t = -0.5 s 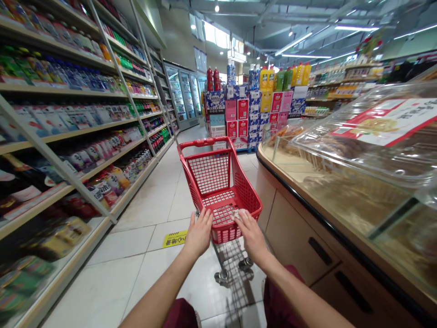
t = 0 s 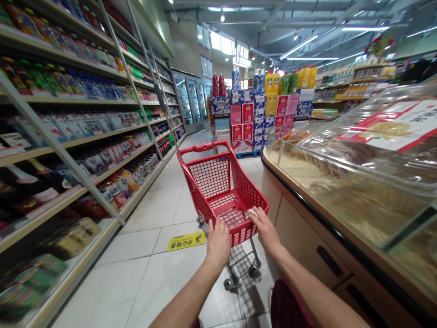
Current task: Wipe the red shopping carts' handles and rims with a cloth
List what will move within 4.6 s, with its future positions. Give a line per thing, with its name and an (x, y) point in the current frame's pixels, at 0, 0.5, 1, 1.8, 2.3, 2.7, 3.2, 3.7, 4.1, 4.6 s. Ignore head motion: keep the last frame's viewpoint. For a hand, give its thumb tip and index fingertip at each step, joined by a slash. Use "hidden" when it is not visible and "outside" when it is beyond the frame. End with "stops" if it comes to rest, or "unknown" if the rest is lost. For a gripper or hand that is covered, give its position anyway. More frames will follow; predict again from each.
red shopping cart: (223, 196) (218, 200) (213, 200) (206, 206) (208, 208) stops
small white cloth: (251, 213) (253, 221) (257, 208) (252, 206) (267, 206) (265, 206) (264, 204) (241, 206) (248, 205) (256, 204)
left hand: (227, 235)/(227, 225) (225, 226)/(226, 208) (219, 219)/(221, 201) (217, 228)/(217, 209) (219, 231)/(219, 210) (224, 235)/(224, 213) (219, 231)/(219, 209) (218, 231)/(218, 210) (218, 232)/(218, 210) (209, 234)/(209, 211)
right hand: (259, 223)/(248, 214) (264, 240)/(249, 222) (265, 221)/(255, 206) (262, 221)/(252, 206) (268, 218)/(259, 204) (270, 218)/(261, 204) (268, 219)/(259, 202) (256, 218)/(243, 206) (256, 219)/(244, 206) (258, 219)/(248, 203)

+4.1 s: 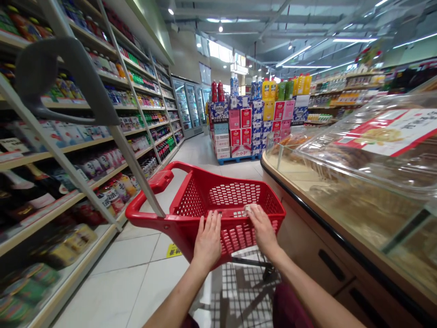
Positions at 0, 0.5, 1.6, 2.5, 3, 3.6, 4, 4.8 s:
small white cloth: (250, 210) (258, 209) (249, 209) (237, 211) (265, 206) (243, 212) (232, 214) (243, 209)
left hand: (220, 237)/(220, 215) (211, 239)/(211, 215) (215, 239)/(213, 216) (215, 241)/(215, 217) (217, 241)/(216, 218) (213, 240)/(213, 217) (206, 234)/(204, 213) (213, 236)/(211, 213)
right hand: (258, 224)/(246, 210) (260, 223)/(250, 207) (255, 224)/(244, 208) (253, 226)/(239, 214) (265, 223)/(255, 206) (257, 227)/(245, 213) (245, 229)/(233, 217) (255, 224)/(243, 211)

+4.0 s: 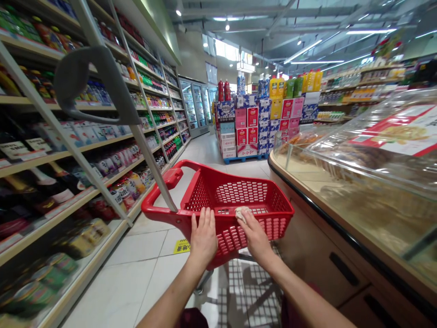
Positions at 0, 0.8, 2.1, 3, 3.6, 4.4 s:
small white cloth: (241, 213) (252, 208) (273, 203) (262, 207) (263, 205) (246, 210)
left hand: (215, 232)/(213, 211) (222, 233)/(220, 212) (225, 235)/(225, 213) (235, 232)/(225, 212) (229, 235)/(226, 213) (245, 218)/(248, 205)
right hand: (254, 228)/(242, 216) (264, 224)/(251, 210) (274, 220)/(263, 203) (270, 223)/(259, 207) (268, 221)/(255, 205) (247, 219)/(248, 198)

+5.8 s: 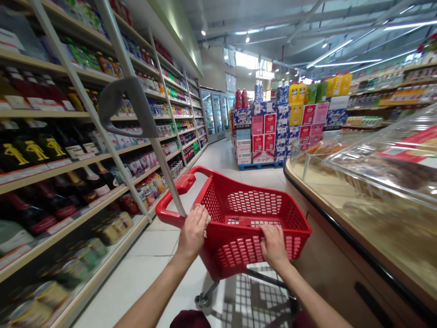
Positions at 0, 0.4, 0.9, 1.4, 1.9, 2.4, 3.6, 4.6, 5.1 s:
small white cloth: (206, 220) (211, 215) (217, 219) (226, 221) (205, 214) (226, 220) (230, 220) (211, 213) (227, 220)
left hand: (208, 222)/(213, 212) (211, 226)/(218, 214) (220, 226)/(225, 221) (226, 230)/(229, 222) (214, 222)/(217, 215) (226, 229)/(231, 223) (233, 232)/(239, 226) (217, 223)/(222, 214) (227, 230)/(233, 223)
right hand: (267, 240)/(258, 227) (265, 241)/(256, 226) (266, 241)/(257, 227) (269, 243)/(258, 229) (272, 241)/(262, 227) (279, 240)/(271, 226) stops

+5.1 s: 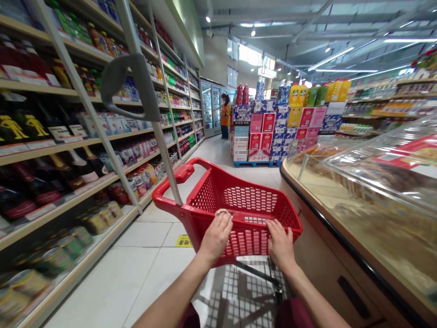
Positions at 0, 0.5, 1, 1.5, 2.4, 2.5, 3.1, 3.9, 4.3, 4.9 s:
small white cloth: (223, 213) (221, 208) (216, 208) (231, 219) (230, 219) (228, 218) (242, 217) (257, 217) (265, 218) (298, 223)
left hand: (222, 224)/(228, 217) (224, 221)/(229, 214) (221, 215)/(225, 208) (226, 218)/(228, 204) (222, 217)/(222, 220) (222, 217)/(222, 219) (224, 218)/(224, 219) (226, 224)/(230, 217) (231, 232)/(235, 218) (232, 235)/(235, 217)
right hand: (273, 235)/(265, 221) (273, 235)/(265, 221) (274, 235)/(265, 221) (236, 229)/(229, 215) (235, 228)/(228, 207) (232, 225)/(224, 208) (251, 230)/(240, 218) (269, 234)/(256, 218) (279, 236)/(266, 220) (300, 241)/(293, 221)

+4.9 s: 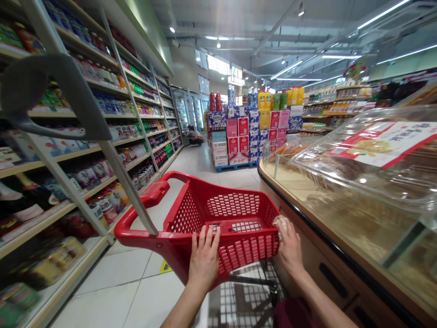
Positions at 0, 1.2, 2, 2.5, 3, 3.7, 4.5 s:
small white cloth: (279, 222) (268, 223) (272, 222) (256, 222) (267, 219) (256, 217) (244, 217)
left hand: (218, 250)/(219, 230) (219, 250)/(219, 231) (255, 295)/(265, 275) unknown
right hand: (283, 240)/(275, 221) (277, 238)/(263, 225) (280, 236)/(269, 223) (267, 236)/(256, 222) (268, 232)/(260, 219) (259, 234)/(248, 222) (244, 231)/(234, 219)

